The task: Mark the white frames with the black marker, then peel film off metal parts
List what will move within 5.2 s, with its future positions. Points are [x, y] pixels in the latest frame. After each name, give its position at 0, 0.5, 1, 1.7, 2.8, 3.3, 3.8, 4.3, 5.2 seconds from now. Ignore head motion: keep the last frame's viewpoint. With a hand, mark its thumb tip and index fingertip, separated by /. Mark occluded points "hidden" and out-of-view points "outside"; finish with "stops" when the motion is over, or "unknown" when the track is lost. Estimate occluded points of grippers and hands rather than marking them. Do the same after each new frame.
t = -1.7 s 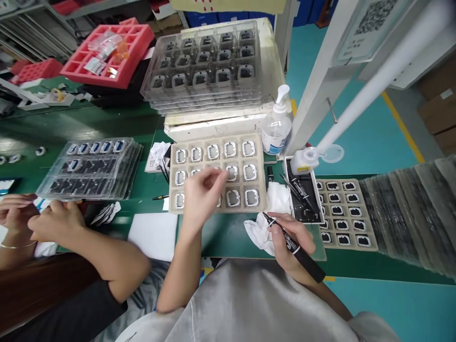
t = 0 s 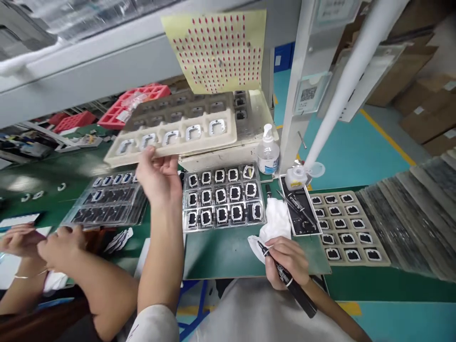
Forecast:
black marker: [288, 279] [285, 277] [285, 276] [282, 276] [269, 280] [270, 286] [268, 283] [270, 289] [274, 290]
beige tray of white frames: [177, 125] [199, 111] [207, 114] [206, 109] stops
white watch frame: [218, 105] [229, 102] [238, 99] [235, 93] stops
left hand: [160, 144]/[154, 154] [185, 119]/[182, 132] [198, 122]/[197, 137] [212, 208]/[211, 208] [193, 221]/[192, 216] [193, 217]/[188, 211] [188, 215]/[184, 210] [187, 213]/[185, 206] [185, 203]/[182, 199]
right hand: [269, 257]/[266, 255] [268, 253]/[263, 253] [267, 251]/[263, 252] [264, 249]/[261, 250] [254, 251]/[250, 254] [254, 256]/[251, 261] [253, 258]/[250, 260] [254, 262]/[252, 267] [258, 260]/[257, 266]

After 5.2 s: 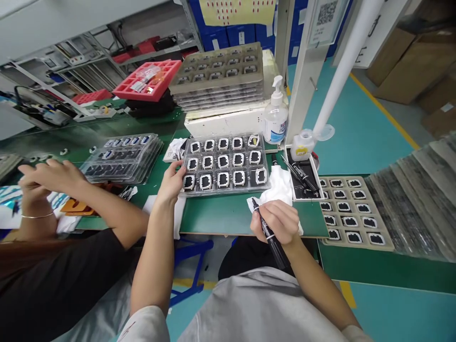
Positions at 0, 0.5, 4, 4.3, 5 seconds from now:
black marker: [269, 236] [266, 205] hidden [268, 223] [262, 224]
white watch frame: [189, 182] [194, 187] [229, 199] [231, 198] [238, 202]
left hand: [189, 165]/[186, 163] [189, 171]/[191, 165] [237, 199]/[240, 189] [239, 199]/[235, 193] [243, 203]/[244, 201]
right hand: [256, 211]/[254, 212] [250, 188]/[252, 189] unknown

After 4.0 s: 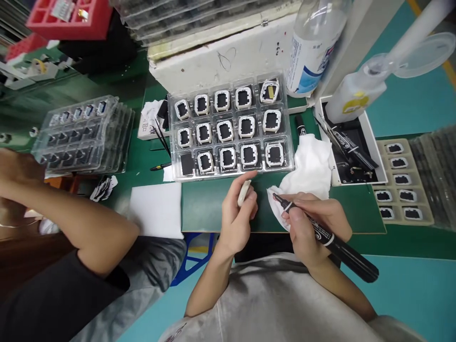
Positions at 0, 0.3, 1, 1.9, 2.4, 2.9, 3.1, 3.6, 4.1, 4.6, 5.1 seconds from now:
black marker: hidden [320, 238] [304, 234] [298, 239] [301, 240] [299, 240] [297, 240] [308, 236] [305, 236] stops
white watch frame: [244, 192] [248, 191] [257, 194] [259, 196] stops
left hand: [256, 190]/[256, 174] [259, 191]/[252, 180] [264, 195]/[263, 191] [263, 198]/[264, 193] [264, 199]/[263, 196] [264, 199]/[263, 200] [264, 199]/[263, 201] [267, 197]/[264, 199] [268, 199]/[265, 198] [266, 200]/[264, 197] [264, 201]/[264, 197]

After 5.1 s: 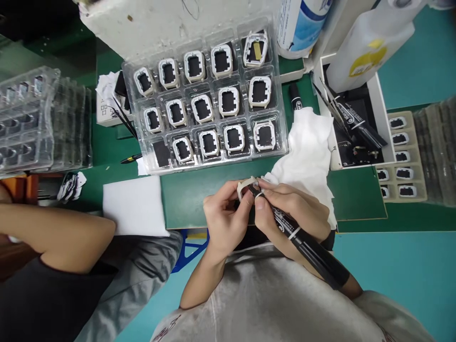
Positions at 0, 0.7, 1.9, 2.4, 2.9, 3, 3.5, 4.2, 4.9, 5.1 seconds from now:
black marker: [299, 237] [313, 235] [322, 237] [322, 237] [322, 237] [321, 236] [324, 241] [304, 231] [305, 230] [296, 234]
white watch frame: [248, 189] [244, 190] [159, 152] hidden hidden hidden [159, 151] stops
white watch frame: [182, 148] [182, 148] [182, 148] [182, 148] [182, 148] [179, 148] [182, 166] [246, 185] stops
left hand: [255, 191]/[255, 187] [258, 187]/[253, 188] [165, 145]/[151, 152] [189, 144]/[184, 148] [189, 150]/[177, 140] [189, 151]/[178, 141] [201, 165]/[183, 156] [255, 189]/[254, 182] stops
right hand: [259, 201]/[257, 198] [263, 202]/[265, 198] [272, 204]/[277, 198] unknown

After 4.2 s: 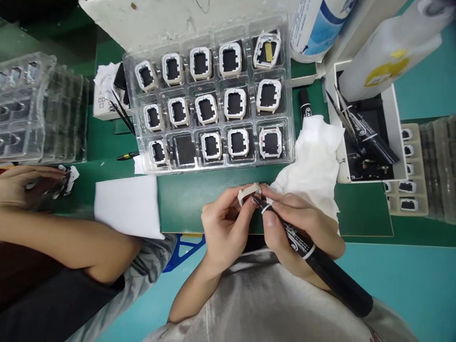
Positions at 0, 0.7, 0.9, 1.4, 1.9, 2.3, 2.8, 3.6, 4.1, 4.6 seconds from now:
black marker: [312, 255] [312, 253] [303, 257] [303, 259] [306, 255] [307, 254] [308, 254] stops

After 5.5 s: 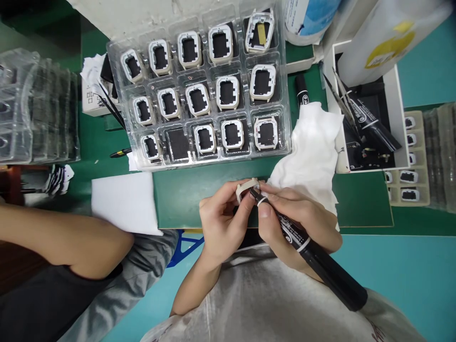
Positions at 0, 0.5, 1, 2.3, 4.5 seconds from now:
white watch frame: [247, 189] [244, 191] [247, 191] [247, 190] [239, 193]

